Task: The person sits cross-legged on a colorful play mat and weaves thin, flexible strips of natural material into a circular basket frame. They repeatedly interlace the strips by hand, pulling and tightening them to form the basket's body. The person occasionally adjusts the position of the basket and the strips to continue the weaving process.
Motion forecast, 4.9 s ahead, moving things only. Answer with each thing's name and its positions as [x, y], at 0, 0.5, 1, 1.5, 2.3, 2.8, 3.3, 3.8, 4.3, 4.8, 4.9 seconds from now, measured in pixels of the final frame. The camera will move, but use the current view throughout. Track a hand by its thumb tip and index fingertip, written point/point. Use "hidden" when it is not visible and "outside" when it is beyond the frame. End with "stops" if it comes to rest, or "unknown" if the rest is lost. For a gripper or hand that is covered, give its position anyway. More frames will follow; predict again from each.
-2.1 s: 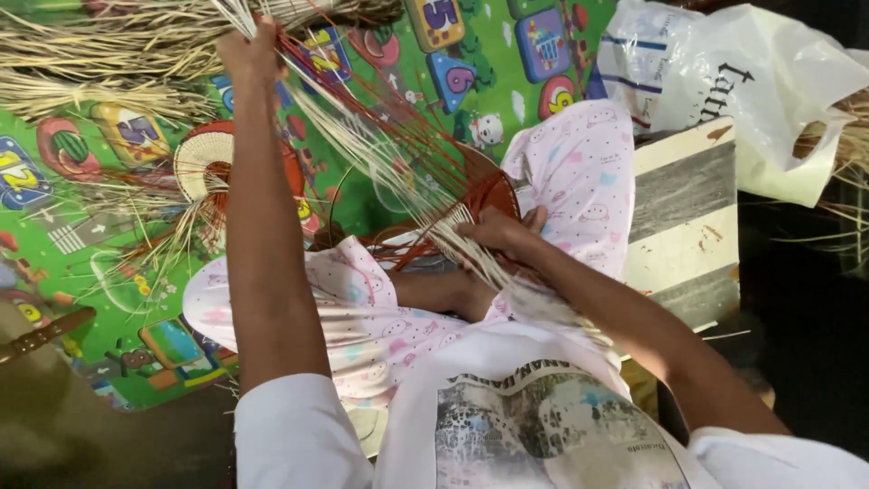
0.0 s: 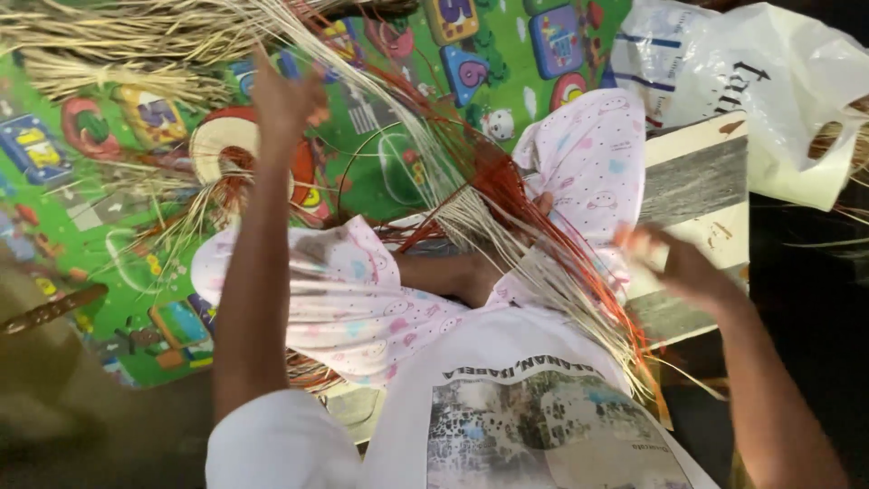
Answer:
left hand: [283, 106]/[312, 74] [388, 247]/[378, 245] [402, 252]/[380, 259] [404, 257]/[380, 257] [415, 255]/[404, 252] [434, 250]/[414, 251] [440, 250]/[416, 250] [430, 249]/[411, 250] [427, 217]/[430, 208] [431, 214]/[425, 209] [433, 208]/[426, 200]
right hand: [619, 257]/[620, 248] [511, 158]/[503, 157] [508, 160]/[501, 156] [507, 158]/[500, 153] [504, 141]/[496, 138] [501, 143]/[496, 143] [498, 140]/[493, 132] [427, 146]/[416, 139] [447, 219]/[458, 214] [402, 228]/[419, 233] [400, 228]/[417, 230]

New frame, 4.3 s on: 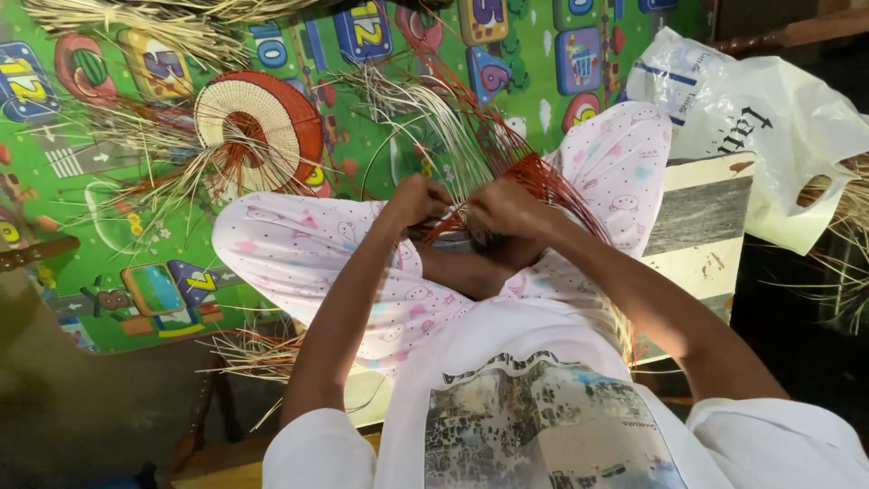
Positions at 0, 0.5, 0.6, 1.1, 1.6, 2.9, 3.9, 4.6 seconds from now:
left hand: [448, 213]/[452, 205] [453, 210]/[446, 205] [454, 205]/[447, 196] [459, 206]/[453, 207] [451, 209]/[453, 204] [466, 204]/[451, 203] stops
right hand: [472, 218]/[482, 215] [434, 220]/[448, 228] [432, 220]/[447, 225] [469, 205]/[479, 211] [450, 180]/[461, 197] [464, 205]/[473, 201] [467, 202]/[484, 202] [469, 203]/[482, 202]

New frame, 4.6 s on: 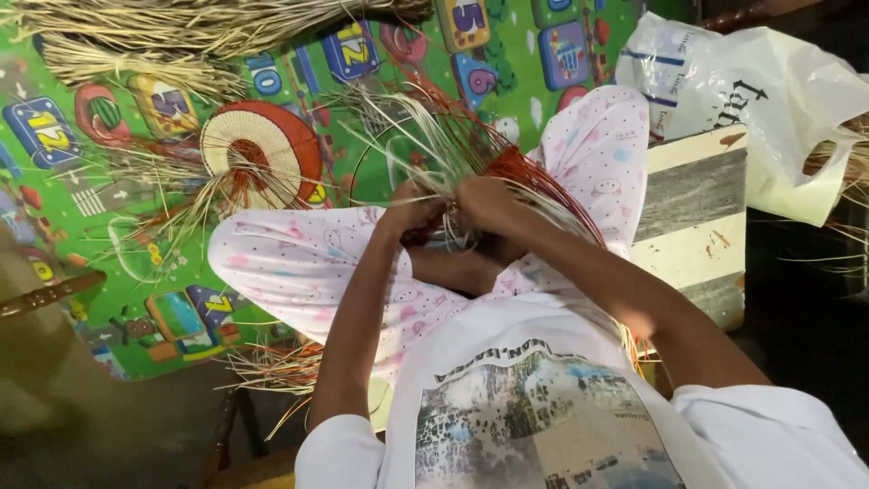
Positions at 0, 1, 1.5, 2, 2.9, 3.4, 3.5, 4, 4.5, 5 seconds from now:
right hand: [452, 201]/[466, 199] [418, 198]/[429, 184] [431, 189]/[444, 194] [450, 191]/[468, 193] [448, 191]/[433, 163] [460, 195]/[469, 192] [471, 205]/[480, 200] [431, 186]/[445, 189] [444, 188]/[449, 179] [429, 178]/[438, 184]

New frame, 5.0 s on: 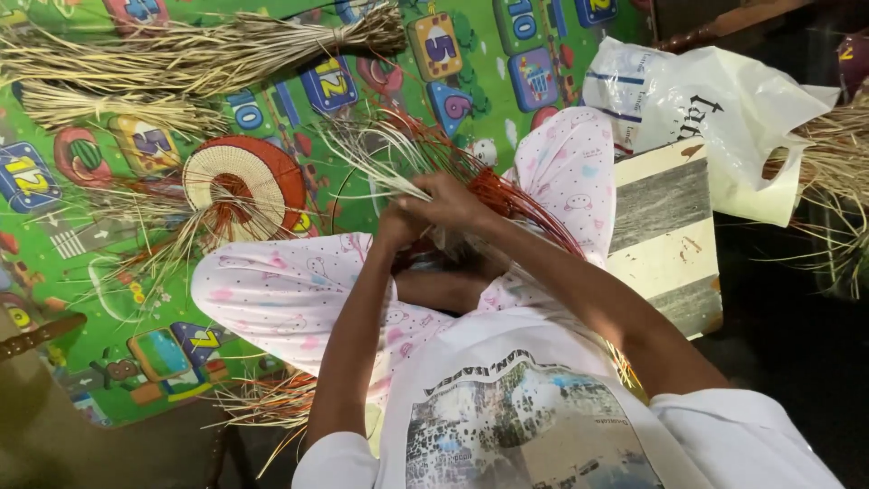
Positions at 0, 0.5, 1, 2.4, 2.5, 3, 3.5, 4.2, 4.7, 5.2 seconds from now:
left hand: [437, 219]/[424, 218] [433, 215]/[426, 215] [441, 216]/[437, 208] [437, 216]/[434, 204] [435, 217]/[433, 204] [445, 209]/[440, 207] [445, 203]/[437, 194] [438, 211]/[431, 207] stops
right hand: [407, 203]/[417, 208] [432, 212]/[431, 205] [451, 215]/[463, 217] [452, 214]/[450, 206] [453, 211]/[451, 205] [432, 185]/[434, 175] [456, 216]/[465, 209] [422, 203]/[421, 197] [419, 205]/[441, 204] [426, 206]/[428, 199]

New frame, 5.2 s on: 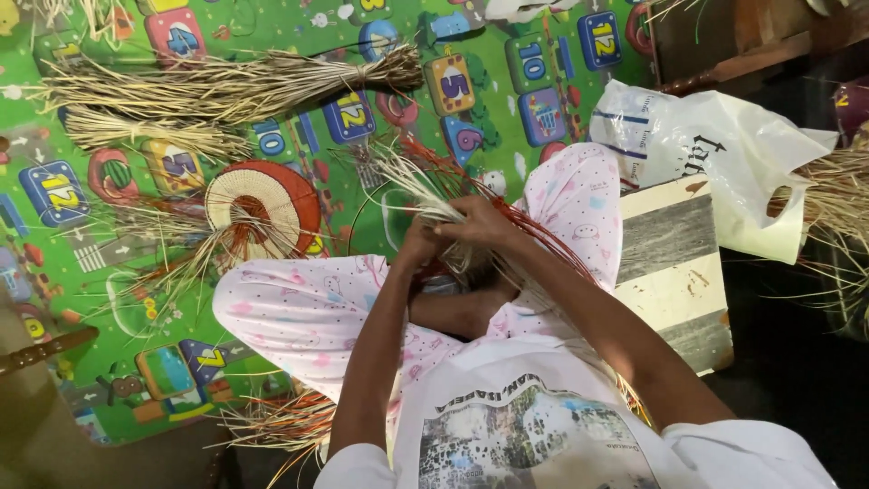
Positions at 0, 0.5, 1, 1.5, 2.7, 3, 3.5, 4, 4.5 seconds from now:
partly woven round basket with red and cream strips: [459, 228] [457, 227] [454, 232] [461, 240] [475, 244] stops
left hand: [450, 235]/[445, 230] [464, 230]/[451, 225] [423, 210]/[417, 210] [224, 108]/[234, 110] [468, 226]/[459, 228] stops
right hand: [439, 231]/[441, 225] [453, 230]/[465, 232] [446, 229]/[446, 214] [529, 275]/[520, 263] [467, 224]/[458, 215] [475, 234]/[479, 229] [473, 234]/[481, 235] [451, 225]/[458, 224] [446, 212]/[463, 204]

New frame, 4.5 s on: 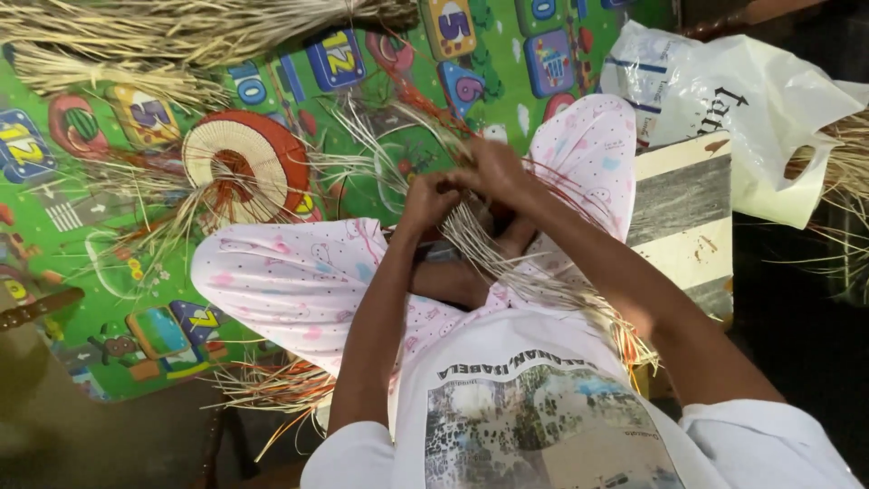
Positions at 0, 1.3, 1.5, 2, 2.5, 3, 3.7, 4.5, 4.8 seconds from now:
left hand: [460, 187]/[461, 185] [465, 181]/[465, 182] [465, 181]/[464, 185] [470, 171]/[467, 185] [479, 173]/[473, 182] [480, 173]/[464, 192] [483, 169]/[473, 181] [480, 170]/[479, 174] [485, 173]/[469, 188]
right hand: [443, 169]/[461, 160] [453, 175]/[470, 158] [455, 173]/[469, 173] [459, 182]/[467, 173] [457, 158]/[470, 151] [465, 164]/[475, 154] [456, 157]/[470, 149] [473, 176]/[479, 160] [488, 188]/[506, 177]

